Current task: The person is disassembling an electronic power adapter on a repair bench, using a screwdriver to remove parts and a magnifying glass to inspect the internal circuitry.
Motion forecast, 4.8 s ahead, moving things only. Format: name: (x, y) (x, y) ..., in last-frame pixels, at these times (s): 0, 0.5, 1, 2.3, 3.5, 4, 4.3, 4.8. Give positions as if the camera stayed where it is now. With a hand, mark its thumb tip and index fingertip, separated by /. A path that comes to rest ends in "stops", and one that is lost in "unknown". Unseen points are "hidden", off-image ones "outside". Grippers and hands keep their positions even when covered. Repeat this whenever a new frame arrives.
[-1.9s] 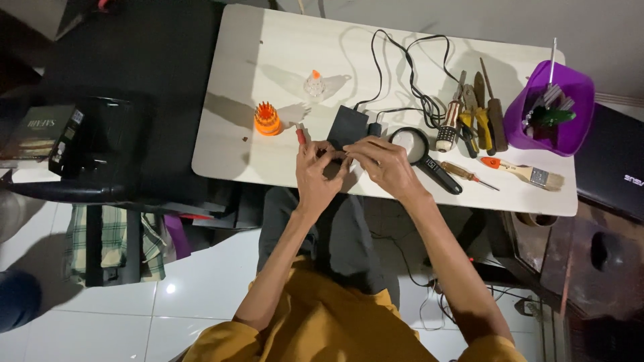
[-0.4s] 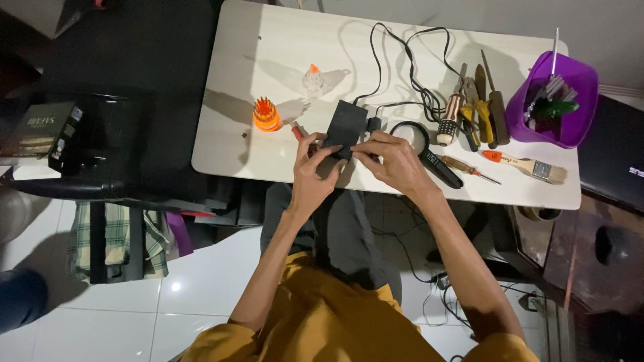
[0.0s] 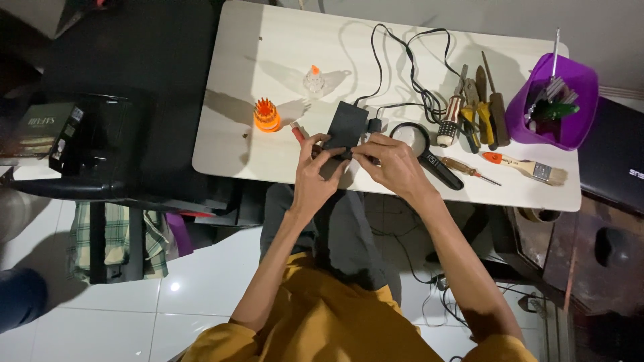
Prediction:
left hand: (346, 158)/(345, 149) (342, 155)/(346, 151) (344, 158)/(344, 150) (353, 157)/(342, 152) (344, 152)/(343, 156) (349, 151)/(347, 153) (346, 157)/(342, 141) (340, 161)/(332, 142)
right hand: (356, 155)/(352, 153) (352, 151)/(357, 163) (354, 152)/(359, 159) (351, 150)/(352, 146) (346, 154)/(349, 151) (356, 152)/(351, 148) (370, 140)/(362, 135) (358, 159)/(356, 152)

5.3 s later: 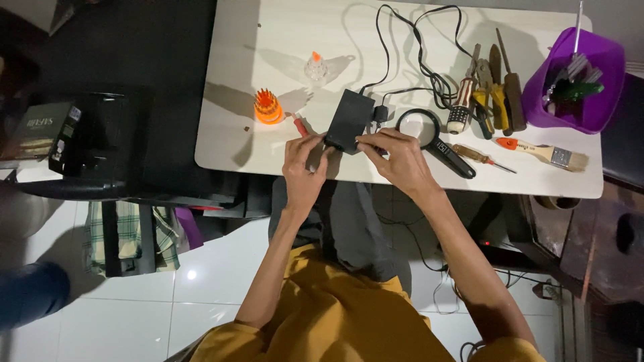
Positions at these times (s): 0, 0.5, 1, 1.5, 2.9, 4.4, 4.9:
hex key set in green and black holder: (573, 84) (573, 84) (573, 84) (573, 84) (598, 76) (417, 152) (400, 155)
small silver hex key: (356, 142) (364, 137) (372, 132) (380, 127) hidden hidden hidden
left hand: (327, 149)/(322, 136) (334, 146)/(326, 135) (354, 148)/(333, 136) (356, 151)/(336, 133) (396, 154)/(377, 124) (432, 145)/(428, 136) (407, 152)/(405, 147)
right hand: (362, 144)/(356, 141) (359, 144)/(356, 146) (355, 143)/(359, 147) (388, 130)/(386, 126) outside/(640, 97) (443, 153)/(448, 150) (432, 162)/(430, 156)

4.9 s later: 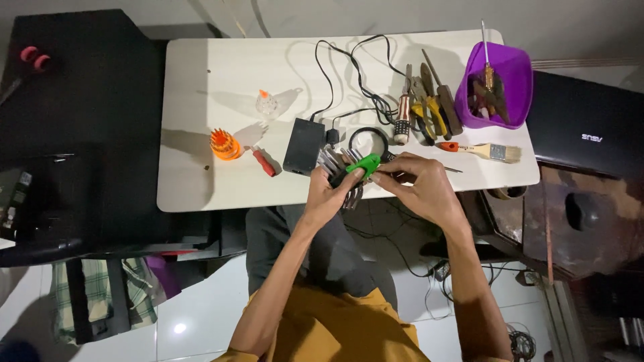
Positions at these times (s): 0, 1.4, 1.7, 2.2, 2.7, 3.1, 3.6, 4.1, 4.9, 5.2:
hex key set in green and black holder: (349, 173) (338, 165) (339, 166) (340, 165) (338, 167) (337, 169) (334, 167) (335, 174) (331, 181) (324, 176)
small silver hex key: hidden hidden hidden (362, 151) (355, 156) (357, 160) (358, 158) (356, 166) hidden hidden
left hand: (359, 170)/(357, 165) (344, 148)/(340, 158) (346, 148)/(345, 154) (342, 148)/(349, 154) (338, 151)/(349, 157) (338, 154)/(350, 163) (340, 157)/(339, 162) (347, 160)/(346, 160) (342, 174)/(340, 177) (327, 170)/(329, 173)
right hand: (377, 176)/(375, 170) (368, 150)/(379, 136) (377, 145)/(374, 138) (376, 148)/(383, 150) (376, 153)/(381, 160) (369, 157)/(377, 164) (370, 158)/(376, 171) (353, 168)/(364, 178) (356, 172)/(356, 174) (360, 168)/(359, 167)

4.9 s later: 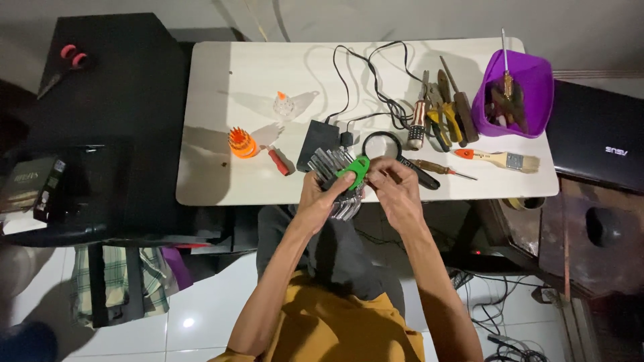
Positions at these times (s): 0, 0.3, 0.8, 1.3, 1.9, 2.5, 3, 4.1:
hex key set in green and black holder: (342, 179) (336, 174) (324, 182) (302, 201) (282, 199) (270, 209) (282, 203) (294, 196)
small silver hex key: hidden hidden hidden (321, 193) (307, 190) (324, 160) (321, 163) (324, 185)
left hand: (354, 174)/(352, 177) (338, 169)/(341, 172) (332, 174)/(331, 169) (307, 182)/(305, 182) (278, 178)/(277, 181) (273, 194)/(274, 195) (284, 186)/(286, 189) (292, 183)/(299, 187)
right hand: (367, 173)/(367, 175) (371, 169)/(371, 168) (343, 177)/(345, 172) (332, 197)/(333, 192) (327, 197)/(329, 198) (330, 158)/(324, 154) (325, 161)/(320, 158) (334, 184)/(338, 186)

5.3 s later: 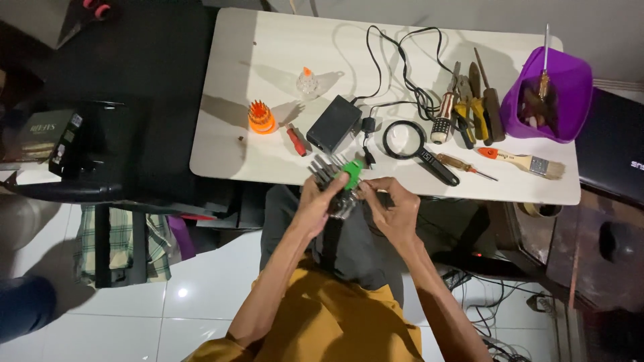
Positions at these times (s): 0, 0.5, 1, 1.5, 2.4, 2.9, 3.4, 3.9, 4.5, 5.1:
hex key set in green and black holder: (339, 183) (364, 199) (385, 193) (410, 184) (383, 172) (387, 176) (382, 175) (385, 177) (394, 175) (454, 148)
left hand: (346, 167)/(344, 170) (373, 190)/(371, 198) (358, 156)/(382, 170) (401, 171)/(400, 163) (375, 179)/(376, 158) (388, 172)/(392, 150) (377, 173)/(381, 165) (374, 160)/(381, 164) (392, 177)/(392, 167) (436, 170)/(419, 138)
right hand: (364, 185)/(368, 186) (371, 212)/(374, 180) (374, 223)/(379, 181) (390, 198)/(409, 170) (394, 191)/(397, 185) (395, 188)/(392, 193) (392, 190)/(390, 201) (396, 186)/(406, 212) (404, 192)/(413, 176) (441, 162)/(452, 143)

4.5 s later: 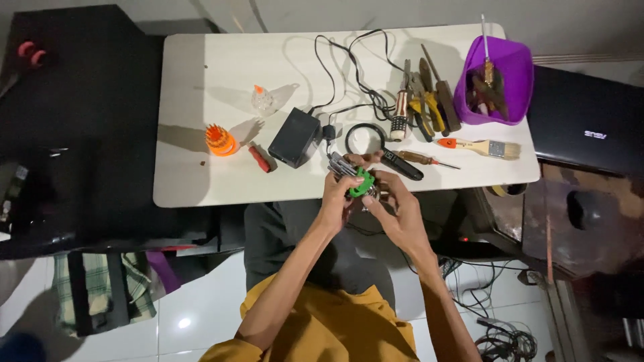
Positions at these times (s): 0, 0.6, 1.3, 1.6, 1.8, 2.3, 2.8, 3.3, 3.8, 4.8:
hex key set in green and black holder: (354, 181) (407, 146) (490, 79) (485, 79) (484, 79) (461, 85) stops
orange screwdriver bit holder: (220, 141) (220, 141) (220, 141) (220, 141) (220, 141) (216, 141) (224, 149) (231, 152) stops
left hand: (359, 181)/(357, 171) (394, 170)/(377, 139) (308, 161)/(276, 135) (333, 166)/(276, 136) (305, 164)/(266, 138) (237, 145)/(203, 139) (238, 157)/(217, 142) (248, 155)/(223, 141) (246, 159)/(223, 138) (245, 161)/(230, 143)
right hand: (368, 195)/(375, 178) (401, 160)/(409, 139) (508, 71)/(508, 79) (495, 69)/(501, 73) (496, 72)/(498, 64) (417, 97)/(422, 96) (291, 170)/(287, 167) (262, 183)/(257, 179) (250, 172)/(246, 167) (254, 176)/(256, 161)

